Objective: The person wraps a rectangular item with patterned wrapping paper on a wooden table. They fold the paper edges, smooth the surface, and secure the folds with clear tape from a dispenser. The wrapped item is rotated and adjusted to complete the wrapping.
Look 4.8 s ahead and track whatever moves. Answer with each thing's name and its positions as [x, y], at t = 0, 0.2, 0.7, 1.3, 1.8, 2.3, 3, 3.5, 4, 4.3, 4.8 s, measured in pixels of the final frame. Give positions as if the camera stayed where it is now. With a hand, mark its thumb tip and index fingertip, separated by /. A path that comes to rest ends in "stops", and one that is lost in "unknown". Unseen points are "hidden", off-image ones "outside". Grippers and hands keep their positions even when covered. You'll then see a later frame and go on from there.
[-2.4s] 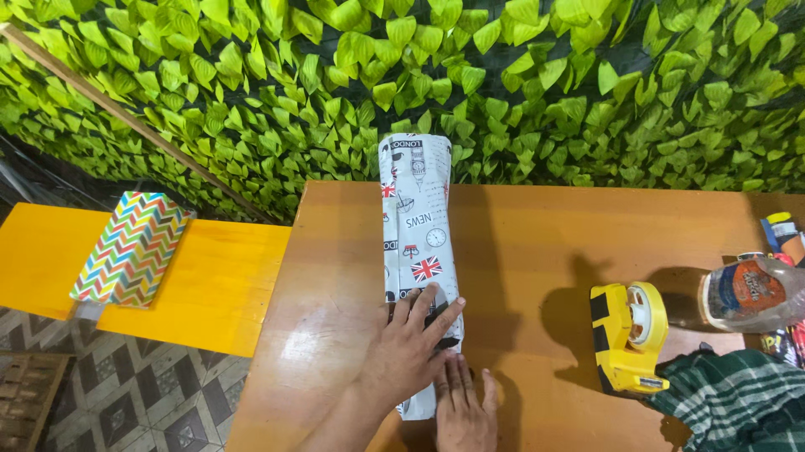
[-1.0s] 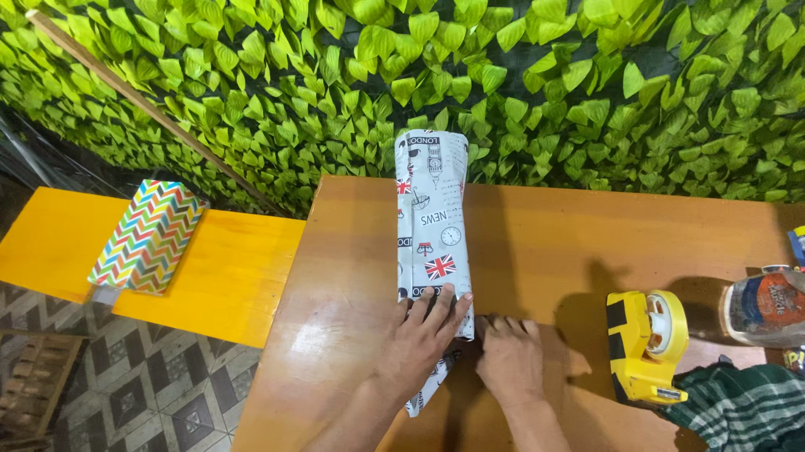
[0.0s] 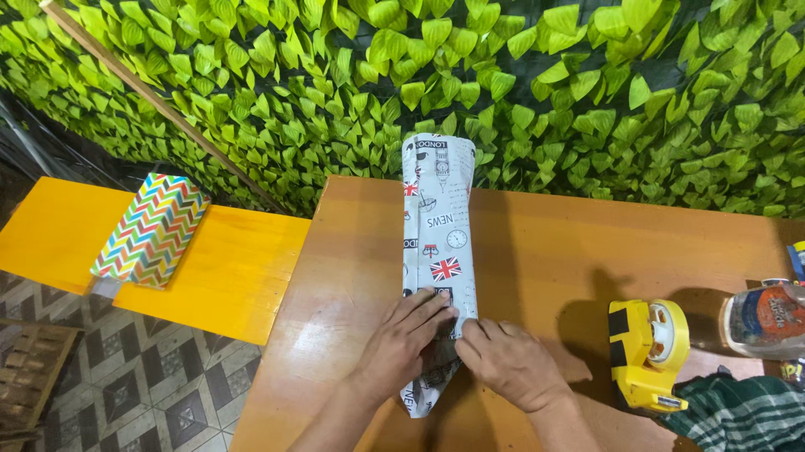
box wrapped in white London-print paper: [438, 257] [438, 257] [440, 256] [440, 253] [437, 251] [443, 252] [441, 253] [442, 254] [440, 253] [447, 251] [416, 265]
left hand: [432, 343]/[449, 307] [428, 370]/[395, 306] [433, 375]/[398, 318] [435, 377]/[390, 316] [431, 340]/[442, 304] [425, 340]/[442, 306] [411, 377]/[398, 362] [407, 378]/[397, 371] [406, 375]/[394, 365] [393, 384]/[392, 368] [379, 386]/[397, 376]
right hand: [476, 350]/[472, 345] [471, 348]/[471, 343] [467, 345]/[448, 329] [469, 344]/[442, 321] [472, 355]/[459, 337] [443, 399]/[447, 377] [428, 400]/[433, 363] [436, 379]/[434, 366] [439, 348]/[412, 295] [446, 341]/[414, 293] [433, 355]/[409, 305]

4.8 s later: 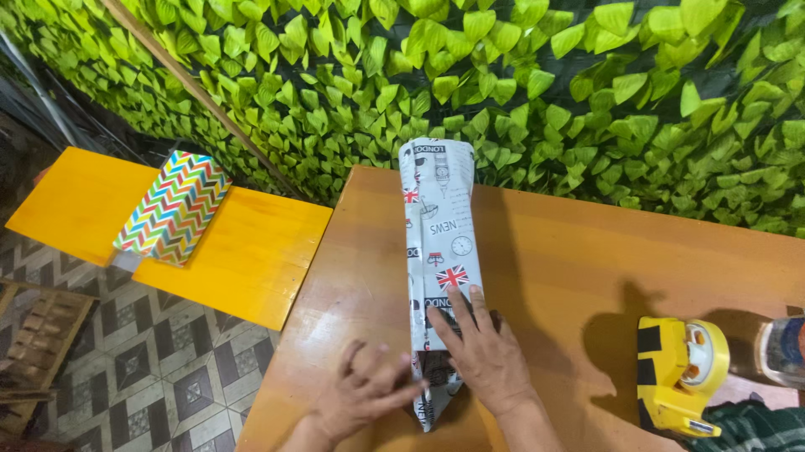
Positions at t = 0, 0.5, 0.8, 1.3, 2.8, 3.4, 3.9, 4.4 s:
box wrapped in white London-print paper: [440, 264] [441, 265] [426, 269] [426, 268] [427, 264] [429, 263] [424, 260] [421, 259]
left hand: [395, 383]/[415, 375] [419, 372]/[432, 369] [422, 376]/[449, 342] [425, 365]/[440, 322] [432, 375]/[445, 320] [436, 368]/[448, 319] [439, 366]/[446, 315] [436, 360]/[447, 316]
right hand: [452, 356]/[432, 304] [466, 337]/[457, 319] [459, 352]/[452, 325] [447, 364]/[451, 329] [428, 420]/[443, 366] [443, 377]/[451, 383] [444, 409]/[452, 389] [465, 378]/[470, 381]

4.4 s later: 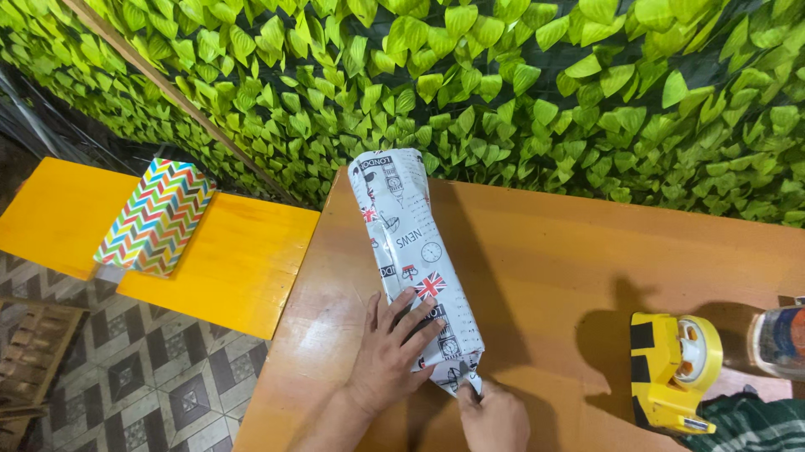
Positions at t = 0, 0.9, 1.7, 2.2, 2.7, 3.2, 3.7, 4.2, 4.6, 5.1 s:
left hand: [432, 368]/[441, 323] [429, 377]/[432, 331] [427, 365]/[426, 329] stops
right hand: [462, 384]/[469, 387] [464, 378]/[489, 378] [447, 361]/[480, 327] [477, 350]/[480, 335] [480, 366]/[499, 340] [461, 396]/[464, 373] [489, 384]/[492, 362] [470, 422]/[469, 390] [470, 420]/[468, 390] [461, 415]/[464, 385]

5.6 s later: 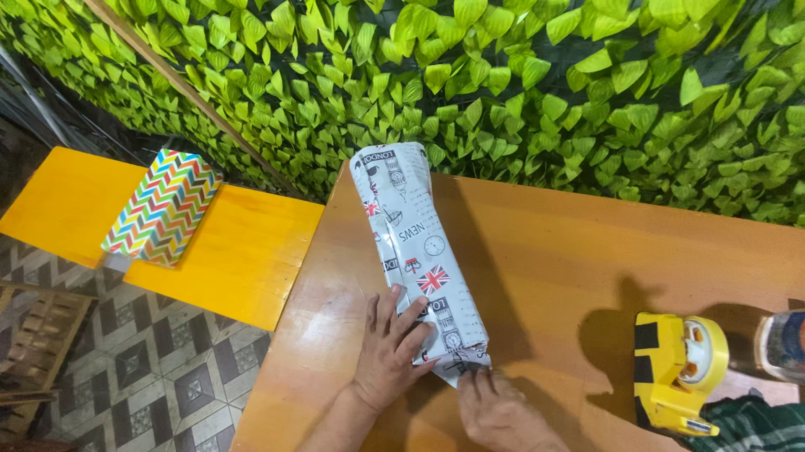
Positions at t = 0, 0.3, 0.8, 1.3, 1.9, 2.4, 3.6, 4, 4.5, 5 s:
box wrapped in white London-print paper: [416, 259] [417, 257] [417, 254] [415, 254] [417, 312] [399, 321] [382, 298] [386, 285] [392, 290] [411, 278]
left hand: [433, 361]/[427, 330] [424, 349]/[428, 328] [428, 356]/[427, 329] [434, 362]/[428, 329] [402, 428]/[397, 411] [447, 417]/[451, 428] [426, 415]/[438, 392] [429, 412]/[434, 395] [419, 408]/[428, 391] [424, 403]/[435, 377]
right hand: [474, 403]/[472, 372] [460, 382]/[461, 363] [467, 365]/[472, 341] [468, 352]/[455, 308] [452, 416]/[482, 337] [460, 409]/[476, 362] [465, 403]/[452, 377] [464, 405]/[450, 381] [457, 397]/[444, 376] [459, 393]/[468, 392]

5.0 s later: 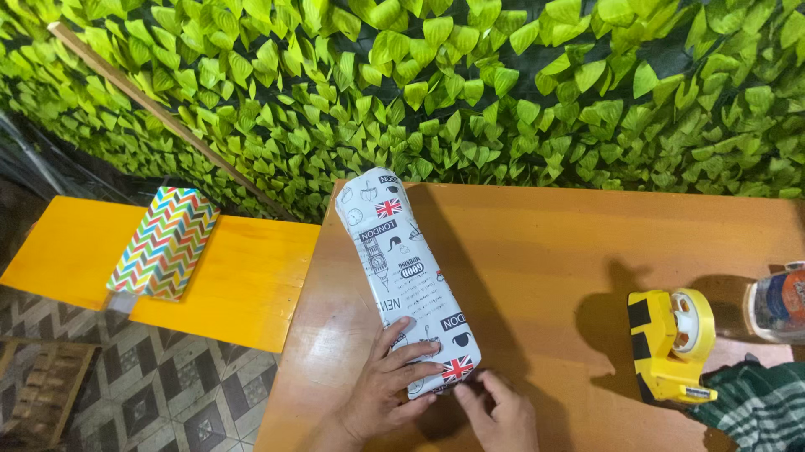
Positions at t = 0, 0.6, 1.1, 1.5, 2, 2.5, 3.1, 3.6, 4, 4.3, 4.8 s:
box wrapped in white London-print paper: [405, 281] [406, 274] [504, 278] [511, 274] [505, 273] [506, 271] [513, 274] [513, 274] [502, 274] stops
left hand: [429, 398]/[436, 370] [433, 383]/[443, 364] [531, 394]/[549, 374] [536, 390]/[555, 370] [530, 387]/[549, 367] [532, 386]/[553, 366] [540, 392]/[559, 372] stops
right hand: [463, 387]/[472, 385] [523, 390]/[529, 386] [693, 368]/[680, 371] [689, 356]/[673, 363] [687, 404]/[676, 407] [668, 410]/[662, 416] [625, 448]/[615, 444] [555, 412]/[554, 402] [555, 399]/[554, 392] [552, 391]/[550, 382] [549, 378]/[548, 378]

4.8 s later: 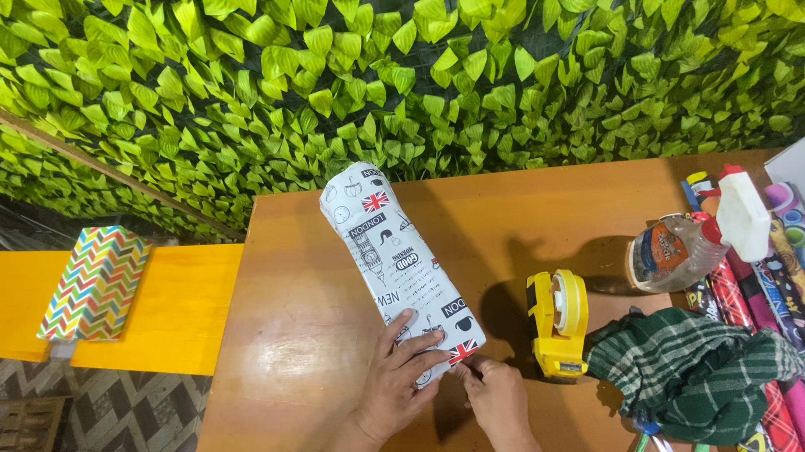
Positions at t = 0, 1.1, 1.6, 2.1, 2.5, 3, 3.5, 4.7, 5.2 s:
left hand: [435, 377]/[443, 356] [434, 379]/[444, 356] [435, 378]/[444, 357] [436, 376]/[442, 356] [433, 375]/[440, 357] [431, 376]/[439, 357] [431, 376]/[439, 355] outside [420, 442]/[418, 437]
right hand: [454, 364]/[457, 364] [492, 364]/[490, 338] [475, 389]/[489, 386] [568, 348]/[560, 352] [573, 342]/[565, 348] [577, 389]/[570, 393] [568, 396]/[566, 393] outside/[510, 425] outside/[470, 411]

